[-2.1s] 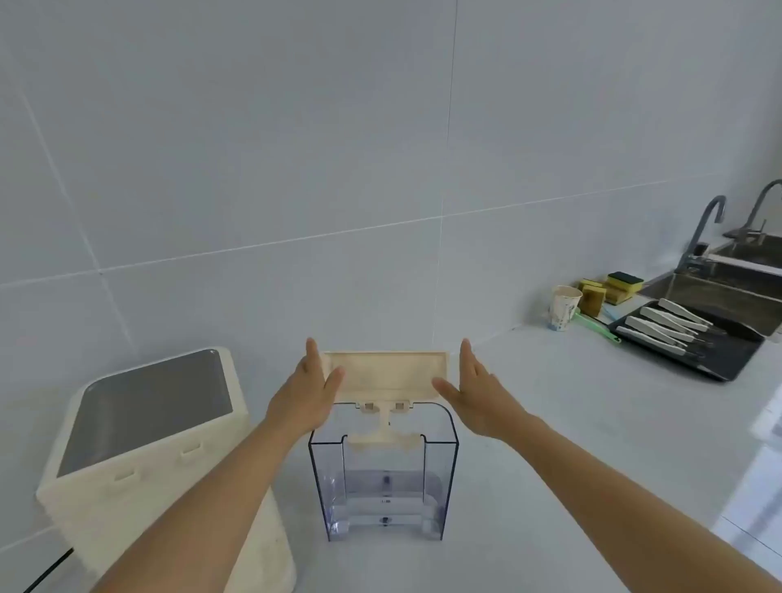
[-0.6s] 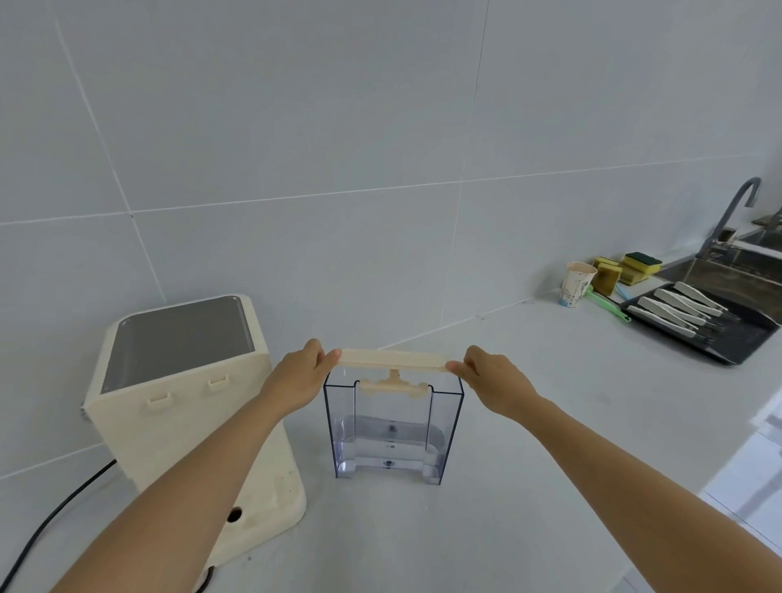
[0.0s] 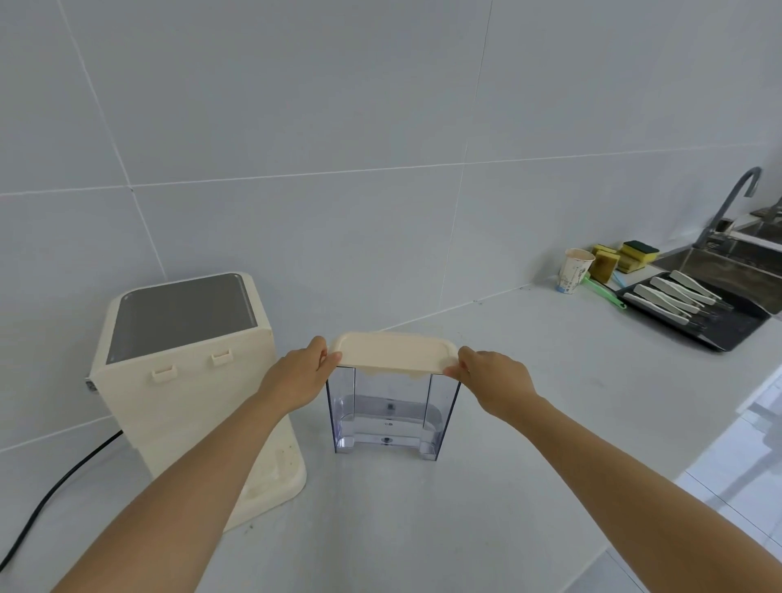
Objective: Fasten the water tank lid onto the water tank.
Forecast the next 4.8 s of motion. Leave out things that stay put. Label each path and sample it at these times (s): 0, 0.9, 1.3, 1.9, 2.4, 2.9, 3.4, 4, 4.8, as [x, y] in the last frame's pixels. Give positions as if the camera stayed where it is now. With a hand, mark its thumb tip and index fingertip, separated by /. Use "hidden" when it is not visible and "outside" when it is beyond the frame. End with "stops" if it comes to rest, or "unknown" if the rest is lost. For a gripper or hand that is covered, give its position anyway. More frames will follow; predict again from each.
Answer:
cream water tank lid: [395, 352] [395, 349] [393, 350] [394, 351] [391, 365] [385, 371] [381, 366] [367, 369] [377, 388]
clear plastic water tank: [390, 411] [390, 411] [393, 411] [399, 413] [393, 443] [378, 449] [381, 476] [368, 474] [381, 455]
left hand: [335, 349]/[318, 362] [336, 345]/[319, 358] [370, 368]/[355, 330] [380, 372]/[348, 335] [396, 355]/[354, 318] [403, 357]/[374, 326] [431, 394]/[406, 351] [399, 395]/[397, 346] [355, 412]/[350, 357]
right hand: [448, 363]/[471, 367] [446, 358]/[468, 361] [424, 334]/[448, 318] [418, 346]/[431, 352] [400, 377]/[433, 392] [405, 340]/[438, 369] [373, 338]/[381, 359] [363, 340]/[361, 329] [453, 433]/[427, 396]

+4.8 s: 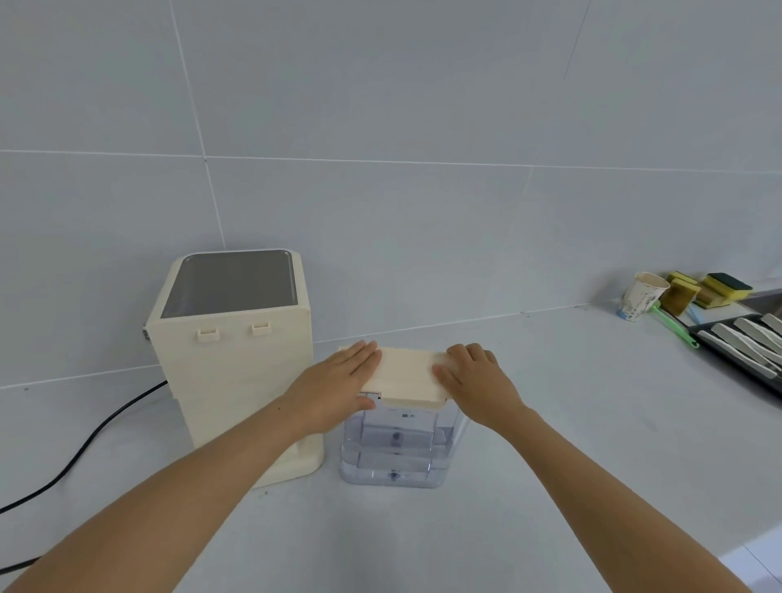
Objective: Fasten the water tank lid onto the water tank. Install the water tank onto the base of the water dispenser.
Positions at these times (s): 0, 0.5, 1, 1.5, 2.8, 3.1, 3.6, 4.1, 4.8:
cream water tank lid: [404, 374] [405, 363] [413, 364] [413, 365] [240, 271] [235, 269] [235, 280] [241, 296] [244, 321]
clear plastic water tank: [400, 440] [401, 429] [402, 430] [400, 430] [246, 367] [243, 360] [244, 365] [245, 376] [251, 395]
left hand: [379, 393]/[382, 339] [377, 390]/[358, 318] [374, 419]/[360, 355] [375, 420]/[361, 366] [194, 369]/[182, 319] [188, 359]/[170, 316] [188, 370]/[181, 322] [196, 383]/[182, 334] [202, 404]/[194, 356]
right hand: [476, 435]/[454, 392] [447, 365]/[458, 341] [434, 429]/[464, 371] [430, 445]/[449, 403] [286, 364]/[286, 327] [280, 356]/[283, 323] [281, 365]/[287, 332] [279, 379]/[291, 342] [285, 393]/[296, 351]

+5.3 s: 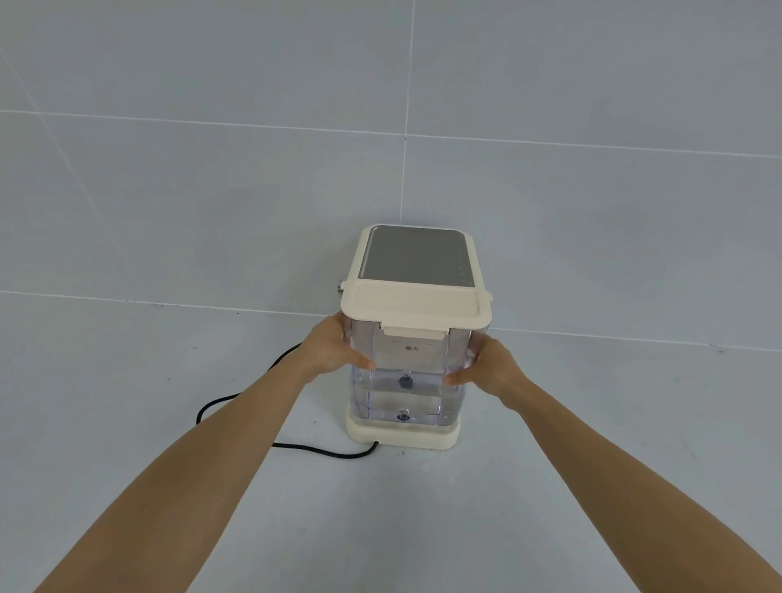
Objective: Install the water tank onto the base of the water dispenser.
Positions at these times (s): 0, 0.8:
right hand: [441, 383]/[453, 346] [444, 378]/[467, 335]

